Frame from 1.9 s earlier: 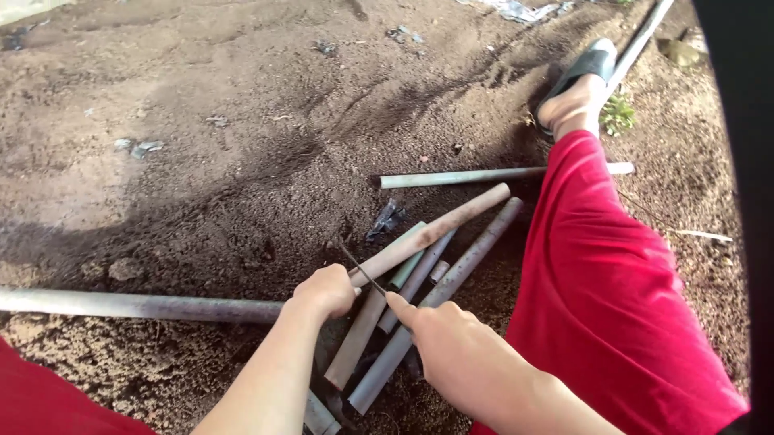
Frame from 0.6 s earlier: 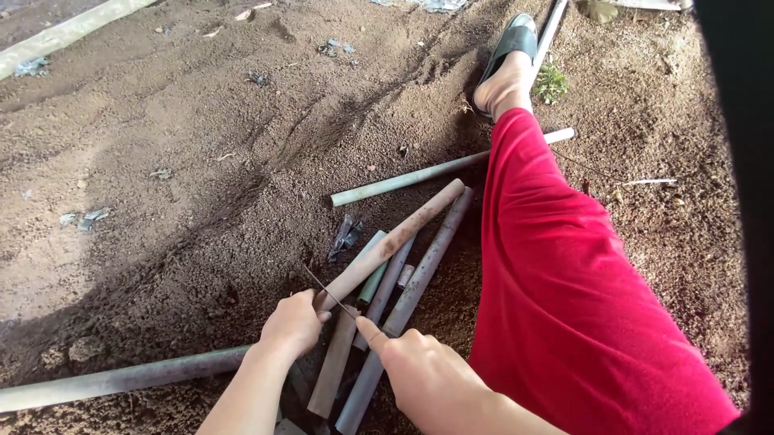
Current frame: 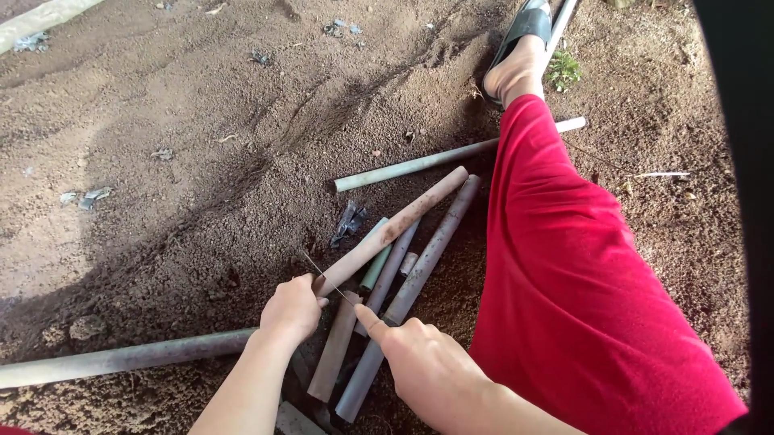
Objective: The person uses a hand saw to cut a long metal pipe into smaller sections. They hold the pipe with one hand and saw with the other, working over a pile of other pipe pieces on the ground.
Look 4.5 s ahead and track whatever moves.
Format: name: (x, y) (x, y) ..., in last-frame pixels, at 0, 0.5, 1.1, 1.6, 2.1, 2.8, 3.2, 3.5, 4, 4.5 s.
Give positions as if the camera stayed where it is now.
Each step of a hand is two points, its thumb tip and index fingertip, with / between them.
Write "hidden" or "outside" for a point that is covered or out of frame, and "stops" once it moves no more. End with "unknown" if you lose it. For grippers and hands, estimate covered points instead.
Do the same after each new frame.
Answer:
small hand saw with a dark handle: (350, 301) (346, 298) (329, 294) (350, 301) (337, 299) (356, 310) (369, 321) (362, 319) (366, 321) (358, 301)
left hand: (319, 299)/(315, 300) (323, 300)/(318, 302) (322, 307)/(315, 308) (329, 307)/(322, 311) (333, 307)/(325, 306) (324, 300)/(317, 299) (320, 296)/(315, 295) (315, 298)/(311, 297) (320, 303)/(315, 303) (317, 306)/(318, 304)
right hand: (412, 361)/(370, 304) (404, 351)/(366, 300) (363, 338)/(342, 302) (364, 313)/(354, 292) (368, 335)/(336, 292) (401, 361)/(368, 318) (419, 369)/(389, 324) (409, 365)/(381, 316) (412, 364)/(386, 318) (395, 336)/(374, 298)

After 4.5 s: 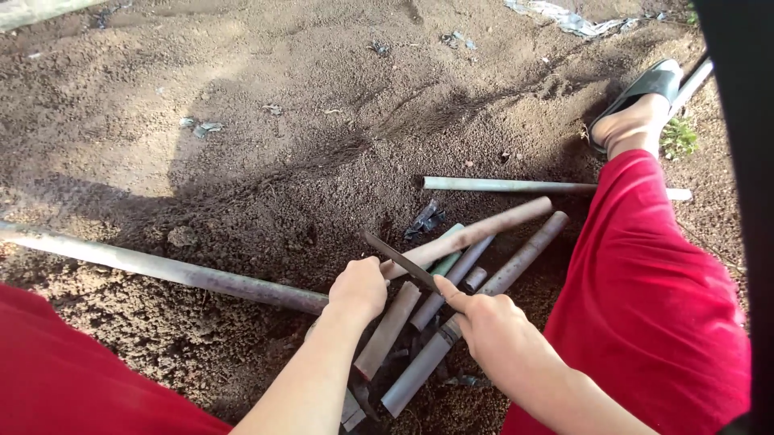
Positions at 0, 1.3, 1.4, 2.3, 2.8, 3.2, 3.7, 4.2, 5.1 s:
beige pipe with a red notch: (452, 242) (448, 232) (453, 235) (450, 230) (453, 228) (447, 227) (447, 229) (464, 241) (453, 240)
small hand saw with a dark handle: (432, 283) (445, 302) (444, 304) (444, 312) (441, 309) (441, 305) (445, 303) (435, 295) (423, 287)
left hand: (380, 280)/(379, 279) (383, 269)/(374, 261) (386, 269)/(376, 265) (386, 269)/(374, 273) (386, 268)/(374, 269) (386, 270)/(376, 272) (384, 271)/(377, 275) (381, 265)/(382, 266) (395, 277)/(391, 285)
right hand: (462, 323)/(445, 285) (462, 336)/(476, 340) (462, 340)/(478, 343) (469, 357)/(474, 356) (473, 361)/(471, 354) (468, 346)/(463, 348) (463, 337)/(469, 346) (447, 327)/(457, 342) (434, 309)/(438, 331)

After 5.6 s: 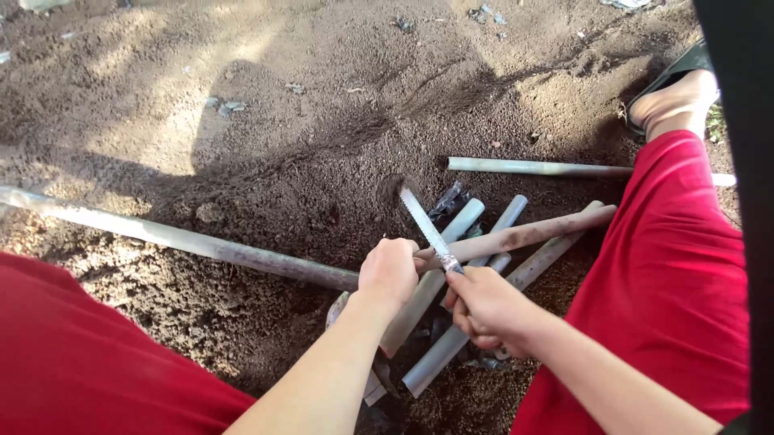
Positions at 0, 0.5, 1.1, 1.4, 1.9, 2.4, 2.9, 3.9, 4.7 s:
beige pipe with a red notch: (498, 242) (453, 182) (359, 220) (384, 226) (393, 210) (408, 186) (454, 153) (436, 252) (355, 271)
small hand saw with a dark handle: (446, 257) (494, 216) (504, 190) (466, 211) (449, 233) (490, 245) (492, 301) (526, 293) (490, 283)
left hand: (420, 264)/(422, 268) (396, 200)/(394, 196) (288, 71)/(302, 99) (325, 78)/(335, 105) (323, 80)/(369, 85) (404, 95)/(436, 109) (494, 89)/(482, 136) (454, 176)/(466, 179) (405, 212)/(401, 243)
right hand: (455, 274)/(448, 304) (491, 238)/(471, 260) (492, 216)/(472, 237) (416, 266)/(444, 257) (404, 288)/(435, 272) (464, 284)/(468, 290) (502, 343)/(493, 342) (531, 326)/(524, 330) (514, 331)/(517, 321)

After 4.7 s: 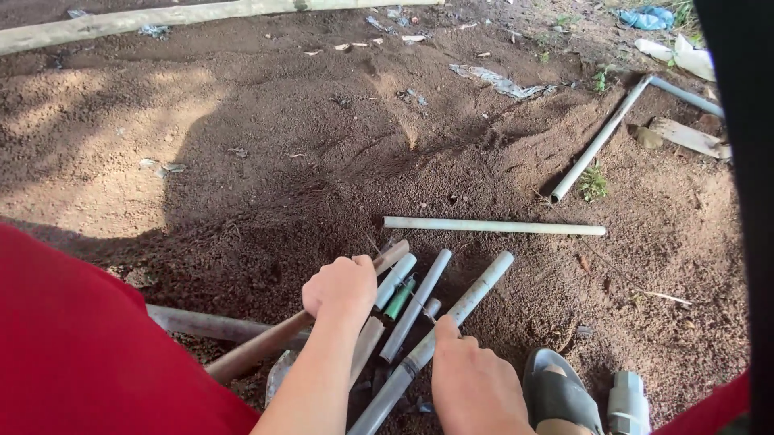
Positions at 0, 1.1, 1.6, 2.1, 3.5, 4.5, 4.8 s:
beige pipe with a red notch: (308, 317) (248, 350) (281, 321) (312, 246) (287, 214) (236, 179) (211, 159)
small hand saw with a dark handle: (429, 317) (383, 293) (401, 266) (437, 242) (376, 301) (388, 304) (360, 322)
left hand: (354, 258)/(351, 287) (295, 279)/(295, 298) (314, 257)/(319, 274) (327, 226)/(317, 201) (276, 202)/(293, 207) (272, 193)/(261, 186) (227, 163)/(240, 163)
right hand: (451, 358)/(453, 348) (402, 320)/(393, 316) (391, 276)/(373, 284) (413, 231)/(410, 255) (381, 327)/(356, 319) (385, 319)/(373, 318) (362, 340)/(358, 353)

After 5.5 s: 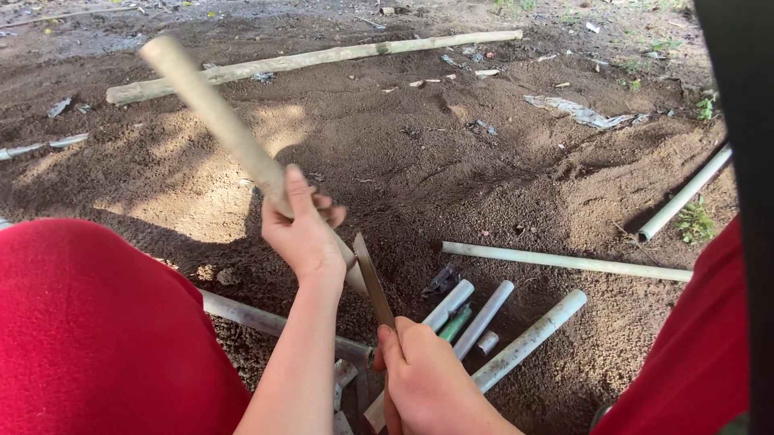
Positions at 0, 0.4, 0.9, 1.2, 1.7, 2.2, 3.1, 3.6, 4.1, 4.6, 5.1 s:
beige pipe with a red notch: (272, 181) (320, 195) (306, 187) (291, 192) (301, 196) (334, 200) (307, 192) (242, 188) (213, 193) (208, 192) (222, 195)
small hand saw with a dark handle: (386, 320) (398, 299) (395, 302) (387, 304) (378, 318) (385, 326) (410, 298) (427, 280) (387, 331) (407, 337) (408, 336)
left hand: (292, 171)/(297, 187) (339, 185)/(363, 216) (334, 172)/(357, 205) (315, 172)/(331, 229) (327, 179)/(340, 234) (365, 193)/(368, 243) (336, 179)/(351, 231) (204, 164)/(266, 190) (206, 148)/(241, 186) (204, 151)/(243, 184) (227, 154)/(253, 185)
right hand: (387, 334)/(382, 369) (396, 313)/(398, 346) (393, 318)/(391, 355) (386, 325)/(386, 350) (383, 333)/(390, 347) (392, 339)/(395, 350) (403, 352)/(414, 356) (418, 293)/(402, 287) (404, 378)/(393, 360) (432, 395)/(416, 373) (430, 375)/(406, 380)

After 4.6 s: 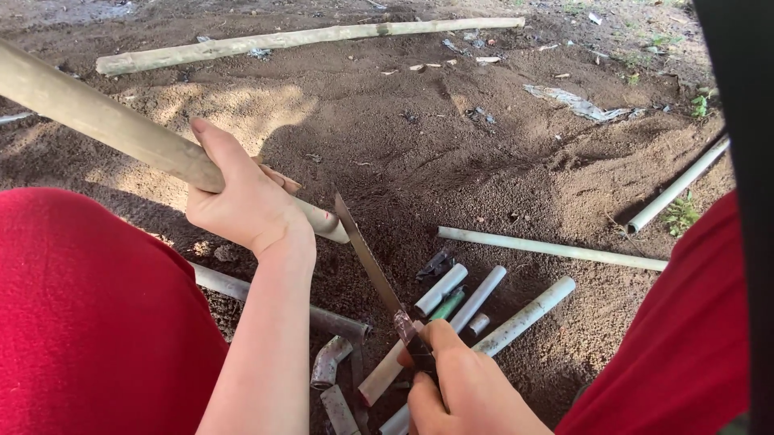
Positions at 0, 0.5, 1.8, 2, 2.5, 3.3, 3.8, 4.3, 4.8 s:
beige pipe with a red notch: (200, 167) (214, 170) (269, 169) (267, 180) (250, 167) (309, 161) (247, 159) (254, 172) (308, 188)
small hand saw with a dark handle: (404, 324) (405, 322) (401, 267) (409, 260) (395, 284) (408, 278) (454, 276) (459, 302) (439, 313)
left hand: (195, 122)/(237, 160) (220, 126)/(248, 161) (293, 151)/(302, 168) (287, 160)/(302, 173) (290, 157)/(291, 166) (343, 152)/(343, 174) (274, 136)/(281, 155) (266, 149)/(293, 157) (286, 142)/(332, 162)
right hand: (429, 382)/(412, 360) (428, 362)/(402, 366) (410, 289)/(401, 331) (417, 293)/(405, 334) (403, 312)/(398, 352) (429, 286)/(420, 301) (456, 295)/(435, 310) (455, 323)/(441, 321) (446, 288)/(416, 328)

